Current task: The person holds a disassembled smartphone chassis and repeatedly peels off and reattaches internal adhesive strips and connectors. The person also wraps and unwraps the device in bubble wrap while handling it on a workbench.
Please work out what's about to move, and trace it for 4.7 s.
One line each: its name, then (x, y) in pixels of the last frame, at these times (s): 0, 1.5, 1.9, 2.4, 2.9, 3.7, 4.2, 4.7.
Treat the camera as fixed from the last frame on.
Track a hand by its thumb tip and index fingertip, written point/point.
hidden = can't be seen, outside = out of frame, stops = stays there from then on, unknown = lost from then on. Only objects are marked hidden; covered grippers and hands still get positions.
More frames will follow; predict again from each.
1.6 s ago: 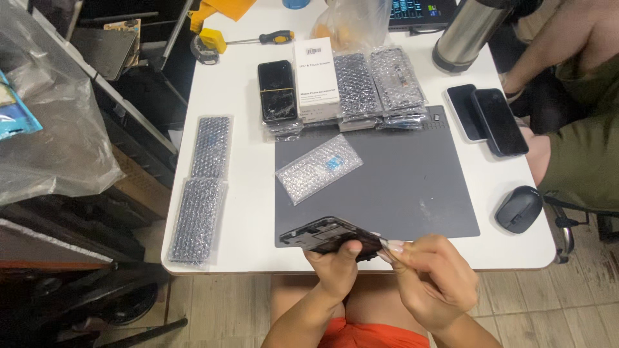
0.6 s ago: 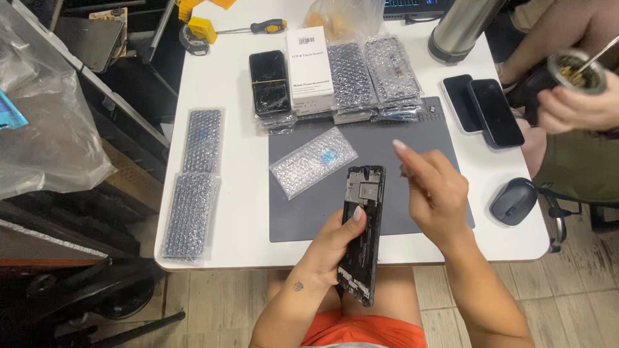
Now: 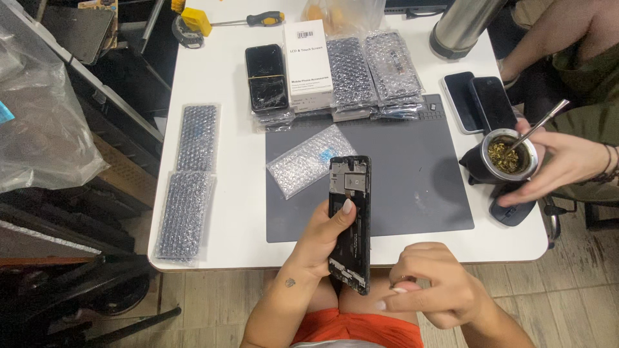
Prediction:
black phone screen assembly: (349, 222) (324, 152) (326, 136) (318, 113) (330, 125) (287, 97) (349, 130) (365, 133)
left hand: (353, 201)/(360, 215) (331, 132)/(335, 139) (335, 117)/(340, 120) (324, 91)/(329, 102) (338, 107)/(341, 112) (286, 76)/(294, 69) (352, 107)/(350, 129) (323, 122)/(317, 128)
right hand: (403, 279)/(378, 311) (382, 245)/(370, 253) (394, 140)/(372, 136) (362, 179)/(343, 198) (382, 126)/(354, 120) (381, 160)/(382, 160) (367, 159)/(375, 164) (370, 134)/(377, 127)

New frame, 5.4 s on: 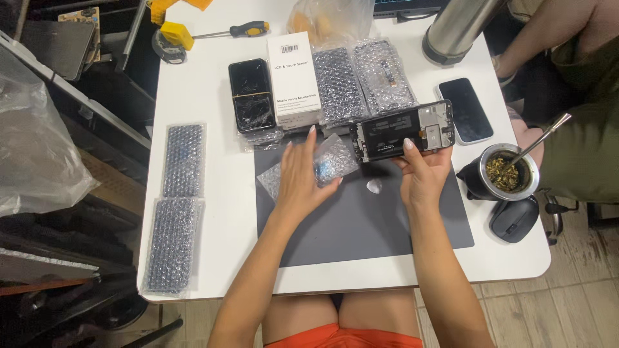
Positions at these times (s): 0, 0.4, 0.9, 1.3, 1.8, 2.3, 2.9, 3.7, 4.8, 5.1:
black phone screen assembly: (404, 131) (404, 137) (407, 161) (419, 151) (413, 153) (412, 153) (384, 162) (332, 184) (328, 175) (329, 168)
bubble wrap sleeve with blue sticker: (309, 168) (299, 175) (316, 187) (313, 186) (316, 180) (318, 188) (337, 210) (325, 197) (322, 177) (323, 170)
left hand: (339, 180)/(314, 127) (329, 166)/(307, 132) (345, 202)/(326, 155) (344, 204)/(333, 146) (350, 195)/(327, 136) (354, 204)/(335, 142) (345, 184)/(329, 145) (329, 174)/(307, 141) (345, 192)/(304, 145) (342, 192)/(322, 148)
right hand: (406, 139)/(431, 131) (414, 141)/(424, 127) (452, 134)/(391, 125) (440, 139)/(417, 124) (432, 140)/(411, 125) (433, 139)/(412, 126) (391, 151)/(388, 134) (336, 195)/(351, 164) (356, 155)/(357, 153) (366, 153)/(362, 155)

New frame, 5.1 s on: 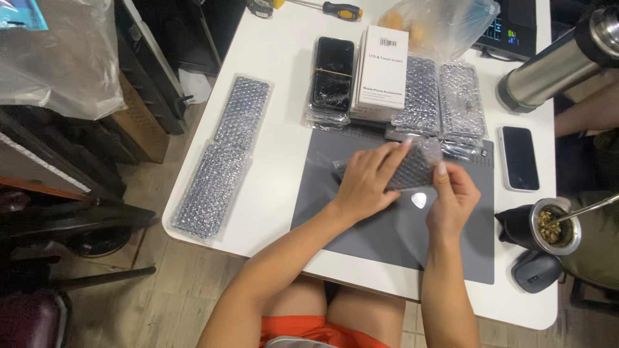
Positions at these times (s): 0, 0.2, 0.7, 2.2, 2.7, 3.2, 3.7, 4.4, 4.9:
black phone screen assembly: (399, 166) (408, 169) (316, 106) hidden hidden hidden hidden hidden hidden
bubble wrap sleeve with blue sticker: (395, 166) (404, 168) (316, 98) (246, 115) stops
silver-backed phone screen assembly: hidden hidden hidden hidden (467, 132) (413, 139) (398, 148) (416, 149) (414, 158)
bubble wrap sleeve with white label: (461, 101) (461, 101) (461, 101) (459, 98) (440, 126) (398, 138) (384, 147) (399, 149) (398, 157)
left hand: (397, 193)/(410, 144) (409, 189)/(433, 163) (333, 115)/(320, 83) (480, 151)/(493, 123) (439, 184)/(461, 170) (395, 173)/(386, 125) (364, 160)/(388, 122) (386, 161)/(392, 113) (380, 143)/(386, 138)
right hand: (443, 164)/(435, 164) (451, 161)/(448, 160) (461, 152)/(451, 150) (490, 164)/(467, 157) (457, 156)/(454, 152) (413, 164)/(425, 151) (428, 159)/(437, 164) (443, 161)/(443, 163) (456, 161)/(453, 161)

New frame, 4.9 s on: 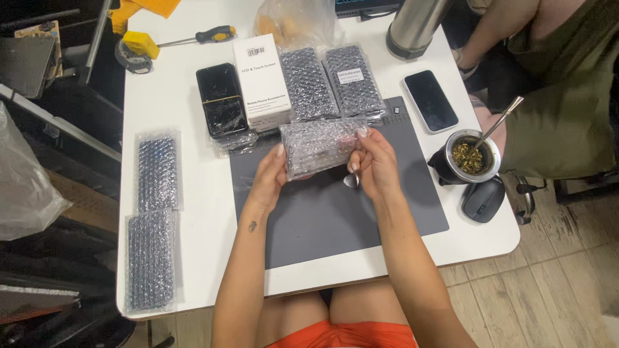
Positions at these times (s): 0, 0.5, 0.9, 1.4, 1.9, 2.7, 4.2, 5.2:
silver-backed phone screen assembly: (324, 147) (302, 144) (292, 151) (316, 143) (348, 127) (321, 160) (305, 150) (299, 155)
bubble wrap sleeve with white label: (324, 147) (303, 144) (292, 151) (278, 148) (254, 140) (298, 188) (305, 191) (305, 191)
left hand: (286, 148)/(295, 139) (260, 141)/(265, 137) (251, 145)/(252, 140) (227, 143)/(230, 140) (205, 150)/(208, 147) (261, 167)/(251, 161) (260, 149)/(260, 134) (296, 162)/(255, 123)
right hand: (360, 134)/(359, 135) (342, 143)/(346, 143) (339, 143)/(331, 146) (362, 133)/(359, 134) (395, 123)/(402, 119) (361, 135)/(359, 124) (357, 136)/(339, 137) (318, 174)/(317, 162)

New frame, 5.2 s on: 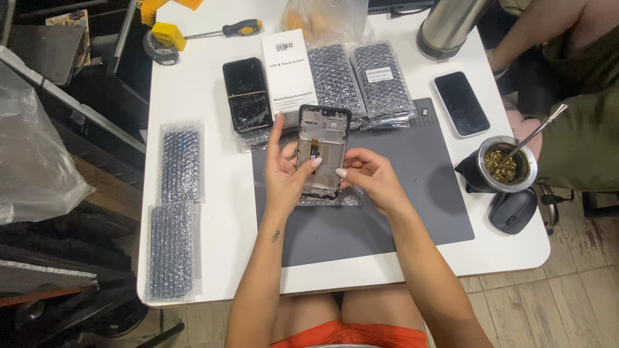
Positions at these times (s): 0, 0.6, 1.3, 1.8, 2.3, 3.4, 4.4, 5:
small metal pry pick: hidden (372, 181) (351, 158) (344, 163) (361, 161) (364, 149) (385, 189) (397, 193)
silver-backed phone screen assembly: (321, 153) (295, 166) (326, 171) (330, 182) (326, 171) (337, 170) (337, 189) (345, 193)
left hand: (318, 160)/(279, 119) (287, 147)/(290, 134) (323, 151)/(312, 140) (341, 159)/(330, 153) (345, 160)/(323, 131) (348, 146)/(332, 132) (352, 154)/(346, 150) (367, 176)/(362, 164)
right hand: (339, 173)/(339, 160) (371, 190)/(375, 171) (357, 150)/(349, 162) (347, 160)/(349, 177) (371, 147)/(376, 179) (377, 142)/(368, 141) (391, 171)/(386, 194) (405, 178)/(412, 203)

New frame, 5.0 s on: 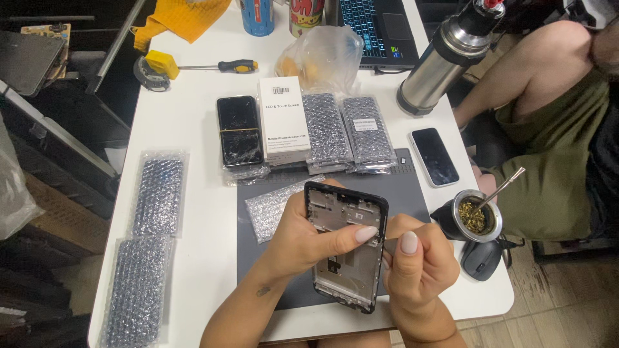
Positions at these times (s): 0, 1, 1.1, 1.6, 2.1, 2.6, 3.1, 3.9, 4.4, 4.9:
small metal pry pick: (391, 246) (398, 252) (397, 250) (411, 241) (416, 237) (394, 253) (393, 271) (393, 303) (410, 271) (415, 258)
silver-backed phone screen assembly: (346, 246) (354, 255) (353, 254) (362, 260) (365, 263) (352, 259) (273, 208) (331, 263) (350, 266) (358, 264)
left hand: (369, 231)/(362, 217) (377, 235)/(376, 222) (376, 233)/(376, 218) (387, 244)/(379, 237) (391, 247)/(393, 230) (372, 227)/(369, 209) (245, 168)/(246, 148) (352, 248)/(353, 229) (373, 259)/(366, 244) (384, 260)/(374, 249)
right hand: (405, 235)/(408, 259) (411, 240)/(419, 266) (411, 238)/(419, 264) (429, 226)/(424, 254) (436, 220)/(428, 254) (403, 237)/(413, 267) (382, 263)/(409, 283) (403, 299)/(400, 299) (424, 270)/(421, 282) (431, 252)/(429, 270)

